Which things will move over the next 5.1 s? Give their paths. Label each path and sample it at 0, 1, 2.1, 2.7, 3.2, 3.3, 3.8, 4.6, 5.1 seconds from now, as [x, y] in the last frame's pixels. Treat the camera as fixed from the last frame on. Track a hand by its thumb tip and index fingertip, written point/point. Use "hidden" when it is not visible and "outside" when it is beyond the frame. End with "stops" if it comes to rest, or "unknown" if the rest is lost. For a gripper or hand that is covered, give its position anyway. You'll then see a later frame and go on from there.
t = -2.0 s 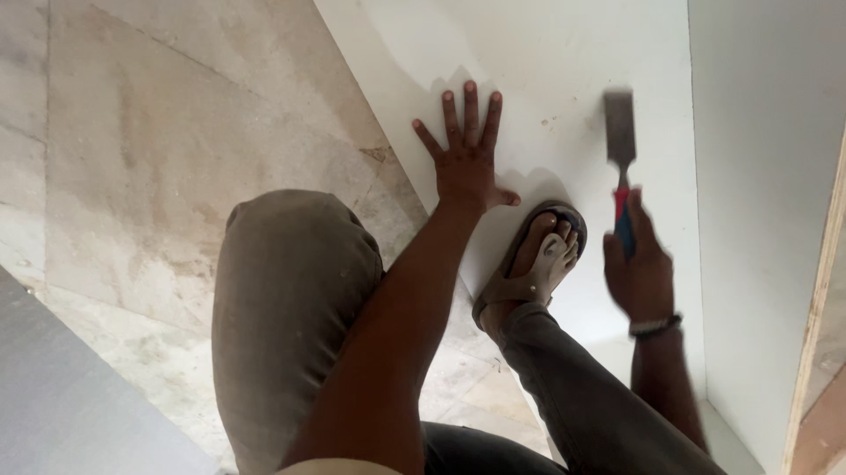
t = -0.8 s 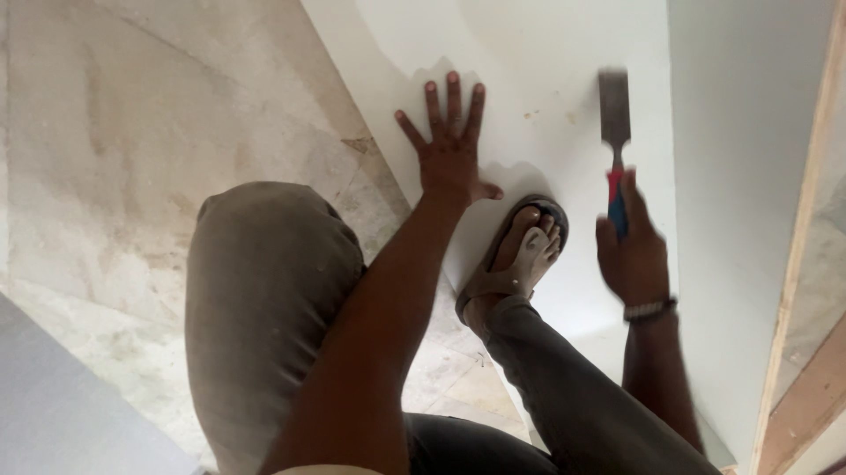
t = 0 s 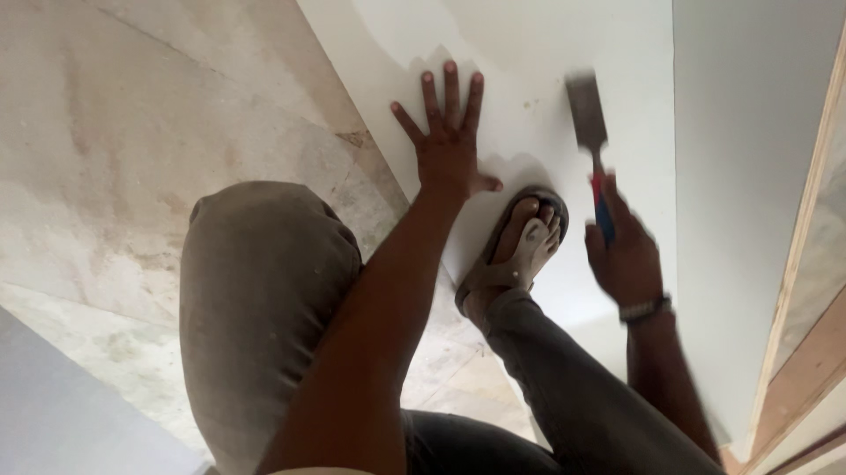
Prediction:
wide chisel with red and blue handle: [596, 160] [563, 168] [556, 184] [558, 179] [555, 195] [552, 193] [555, 193] [552, 190] [551, 197]
left hand: [500, 188]/[476, 72] [500, 191]/[467, 90] [507, 173]/[524, 109] [502, 159]/[523, 107] [518, 181]/[522, 119] [520, 181]/[521, 117] [510, 173]/[524, 116] [561, 200]/[566, 145] [563, 210]/[559, 198]
right hand: [589, 228]/[614, 173] [561, 233]/[581, 181] [556, 248]/[569, 205] [560, 248]/[573, 202] [554, 252]/[567, 205] [555, 259]/[568, 212] [555, 252]/[567, 205] stops

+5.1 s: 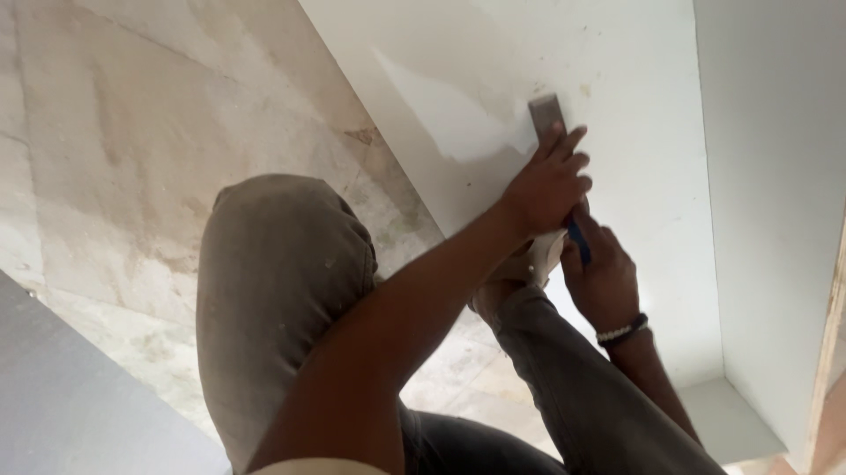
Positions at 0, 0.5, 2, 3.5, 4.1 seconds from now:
wide chisel with red and blue handle: [563, 181] [564, 174] [563, 184] [550, 217] [555, 218]
left hand: [577, 194]/[573, 182] [579, 197]/[573, 185] [587, 197]/[586, 196] [565, 237]/[568, 227] [568, 234]/[569, 217]
right hand: [571, 237]/[580, 192] [573, 236]/[580, 193] [570, 243]/[574, 208] [568, 272]/[570, 242] [580, 249]/[583, 215]

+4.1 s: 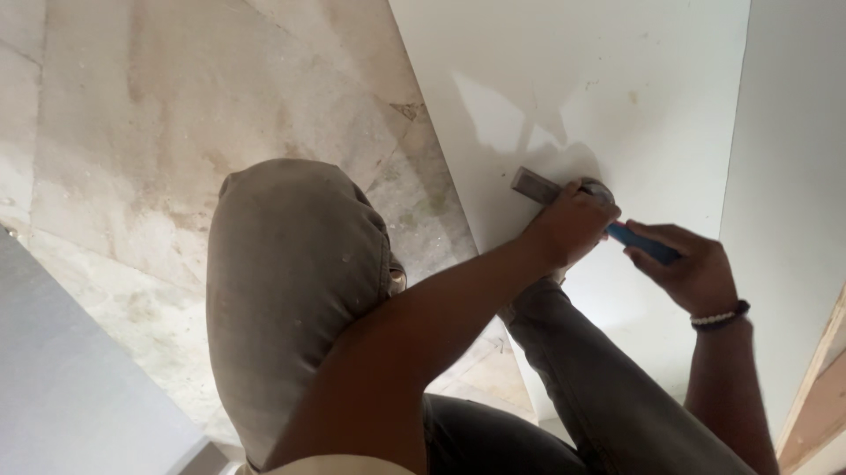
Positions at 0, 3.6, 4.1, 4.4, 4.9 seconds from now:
wide chisel with red and blue handle: [596, 220] [567, 227] [589, 205] [587, 226] [624, 241]
right hand: [620, 252]/[627, 220] [585, 271]/[600, 246] [610, 264]/[612, 244] [622, 278]/[592, 257] [632, 302]/[602, 275]

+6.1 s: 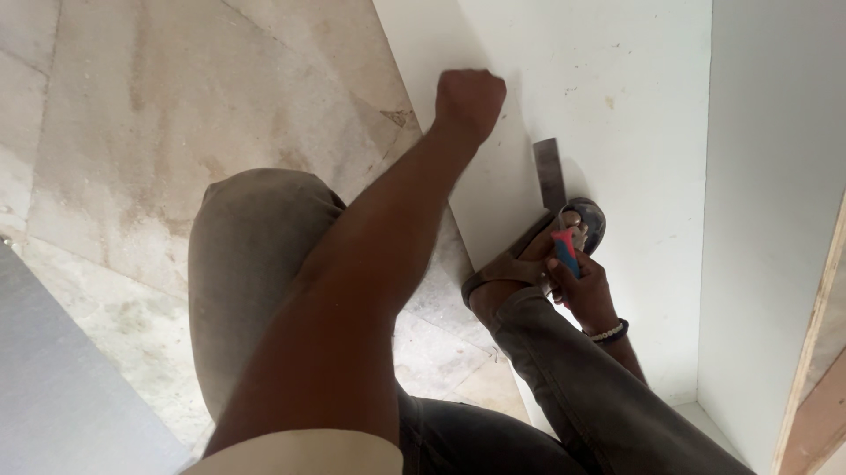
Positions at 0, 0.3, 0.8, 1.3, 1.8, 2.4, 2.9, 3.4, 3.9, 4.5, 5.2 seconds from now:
wide chisel with red and blue handle: [559, 218] [552, 218] [598, 212] [646, 193] [587, 231] [578, 231] [573, 228] [578, 232] [599, 212] [564, 184] [568, 170]
left hand: [476, 108]/[477, 110] [492, 154]/[472, 128] [499, 150]/[481, 128] [534, 140]/[511, 133] [596, 163]/[574, 141] [582, 166]/[597, 143] [577, 149]/[575, 140] [579, 134]/[563, 140] [587, 176]/[553, 201] [540, 191]/[552, 230] [540, 187]/[547, 219]
right hand: [552, 260]/[550, 266] [550, 261]/[545, 264] [616, 254]/[576, 256] [634, 225]/[632, 210] [592, 240]/[573, 235] [580, 244]/[563, 240] [574, 242]/[558, 238] [581, 241]/[561, 238] [596, 214]/[579, 221] [553, 180]/[549, 184] [554, 165]/[555, 178]

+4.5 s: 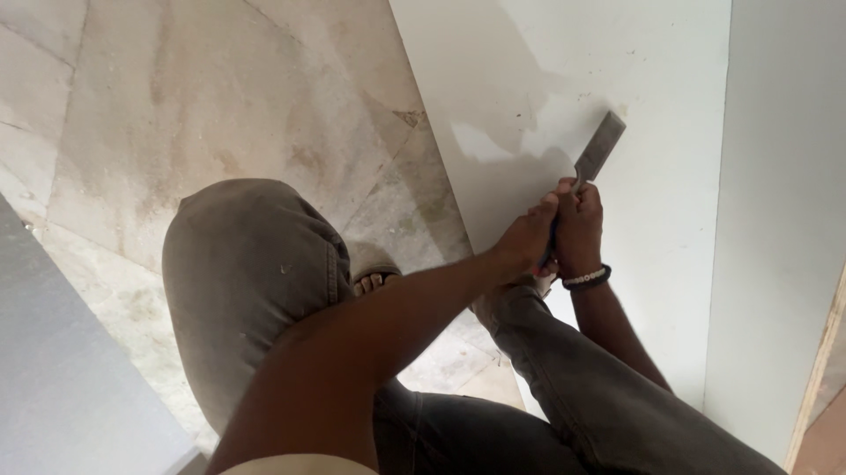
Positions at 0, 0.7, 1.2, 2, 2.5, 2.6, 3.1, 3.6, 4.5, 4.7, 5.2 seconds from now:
wide chisel with red and blue handle: [575, 189] [580, 175] [584, 185] [592, 169] [591, 168] [588, 177] [587, 176] [591, 171] [588, 184] [600, 162] [610, 163]
left hand: [551, 195]/[561, 235] [551, 191]/[557, 224] [564, 202]/[563, 215] [563, 195]/[567, 216] [566, 191]/[570, 216] [565, 188]/[572, 208] [567, 193]/[574, 222] [569, 194]/[577, 227] [570, 197]/[573, 216] [571, 192]/[575, 214] [582, 179]/[593, 212]
right hand: [565, 184]/[561, 188] [566, 170]/[567, 182] [570, 178]/[568, 191] [575, 175]/[573, 182] [576, 170]/[573, 184] [578, 167]/[576, 181] [576, 175]/[573, 190] [578, 170]/[578, 188] [580, 171]/[577, 187] [585, 167]/[580, 181] [594, 161]/[589, 175]

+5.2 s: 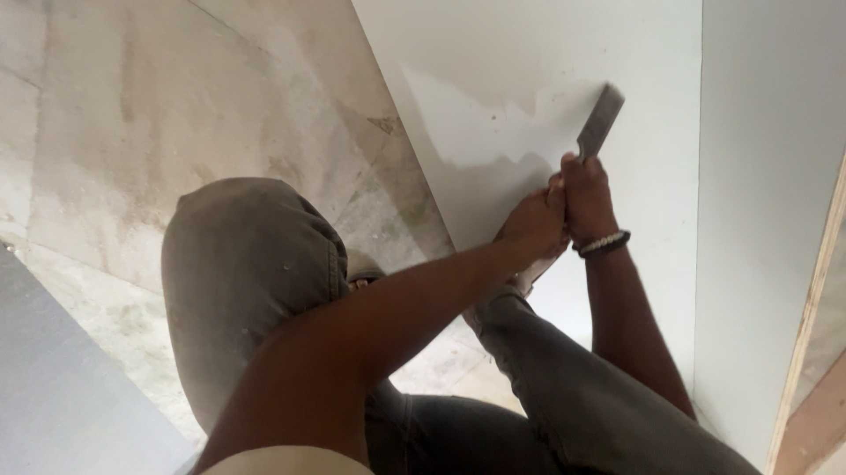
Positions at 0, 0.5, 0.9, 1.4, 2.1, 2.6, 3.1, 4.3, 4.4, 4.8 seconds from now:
wide chisel with red and blue handle: [580, 162] [577, 167] [571, 170] [576, 160] [581, 120] [642, 101] outside outside stops
left hand: [553, 180]/[567, 211] [556, 181]/[566, 212] [551, 193]/[561, 224] [551, 185]/[562, 220] [558, 152]/[579, 189] [623, 157]/[606, 142] outside outside outside outside
right hand: [564, 161]/[561, 175] [565, 159]/[561, 173] [560, 174]/[557, 188] [561, 163]/[559, 177] [566, 123]/[566, 139] [645, 132]/[631, 108] [717, 38]/[708, 2] [744, 2]/outside [744, 2]/outside [734, 6]/outside

